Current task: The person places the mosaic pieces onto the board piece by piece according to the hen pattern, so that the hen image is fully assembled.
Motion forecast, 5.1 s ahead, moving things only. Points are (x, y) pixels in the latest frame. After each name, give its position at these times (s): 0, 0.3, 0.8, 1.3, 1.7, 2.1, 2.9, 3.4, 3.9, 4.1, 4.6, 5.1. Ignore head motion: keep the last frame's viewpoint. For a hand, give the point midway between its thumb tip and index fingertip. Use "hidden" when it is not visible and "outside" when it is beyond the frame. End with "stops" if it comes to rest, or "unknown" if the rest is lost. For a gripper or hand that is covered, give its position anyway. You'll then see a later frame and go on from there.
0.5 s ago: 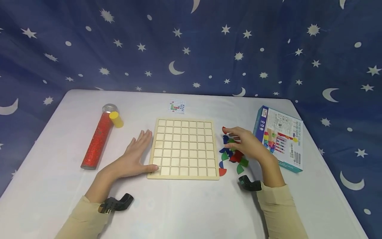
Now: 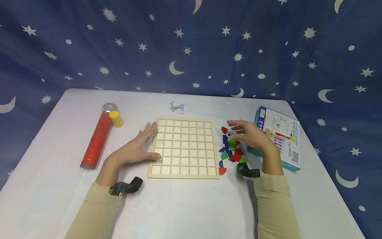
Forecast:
red triangle piece: (232, 159) (232, 159) (232, 159) (232, 159) (231, 159) (231, 158) (228, 146) (227, 146) (223, 143) (220, 142) (214, 144) (212, 140)
right hand: (227, 131) (228, 146) (231, 158) (231, 160) (231, 160) (230, 158) (227, 148) (225, 148) (221, 144) (219, 143) (214, 145) (210, 144)

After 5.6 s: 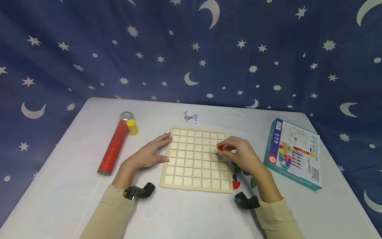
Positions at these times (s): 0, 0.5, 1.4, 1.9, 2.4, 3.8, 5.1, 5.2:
red triangle piece: (220, 148) (193, 142) (175, 145) stops
red quarter-circle piece: (238, 141) (238, 141) (238, 141) (238, 141) (238, 141) (239, 141) (206, 138) (198, 138)
right hand: (217, 150) (191, 143) (172, 147) (174, 146) (176, 145) (237, 141) (206, 138) (199, 138)

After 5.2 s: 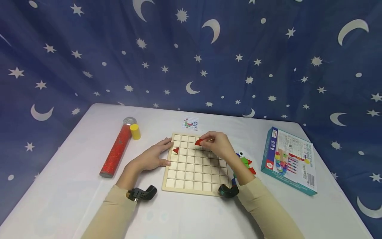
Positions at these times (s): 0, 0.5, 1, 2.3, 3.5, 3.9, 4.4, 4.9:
red quarter-circle piece: (199, 142) (185, 144) stops
round white eye piece: (241, 154) (241, 154) (241, 154) hidden (240, 150) (238, 148) (237, 148) (230, 147)
right hand: (200, 142) (186, 142) (185, 143) (224, 140) (238, 151) (236, 148) (235, 148) (230, 145)

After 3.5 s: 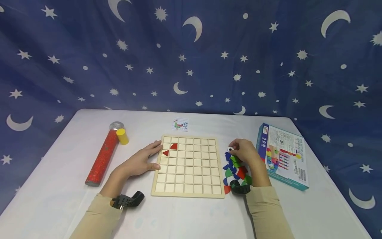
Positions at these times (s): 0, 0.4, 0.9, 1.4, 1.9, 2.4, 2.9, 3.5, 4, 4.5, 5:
round white eye piece: (230, 149) (228, 147) (227, 147) (220, 147) (195, 153) (178, 147) (173, 151) stops
right hand: (229, 150) (226, 147) (225, 147) (220, 145) (197, 150) (180, 147) (175, 150) (174, 152) (174, 152) (173, 153) (174, 148)

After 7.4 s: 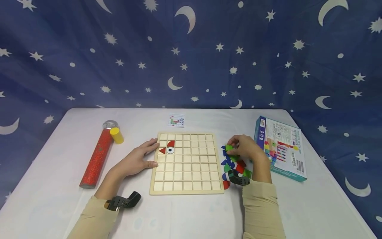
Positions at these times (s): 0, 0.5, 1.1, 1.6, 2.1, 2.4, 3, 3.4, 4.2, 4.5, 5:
green square piece: (229, 148) (194, 146) (172, 157) stops
right hand: (226, 150) (191, 149) (170, 158) (167, 159) (168, 159) (169, 158) (171, 158) (171, 158) (178, 154) (212, 145) (228, 146)

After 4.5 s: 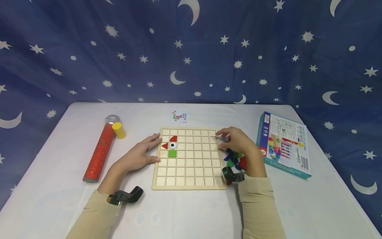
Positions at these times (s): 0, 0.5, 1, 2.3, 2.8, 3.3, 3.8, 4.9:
green square piece: (237, 154) (237, 154) (237, 148) (229, 132) (199, 137) (180, 150) (172, 159) (171, 161)
right hand: (215, 141) (231, 142) (233, 138) (229, 131) (200, 136) (180, 149) (173, 158) (173, 160)

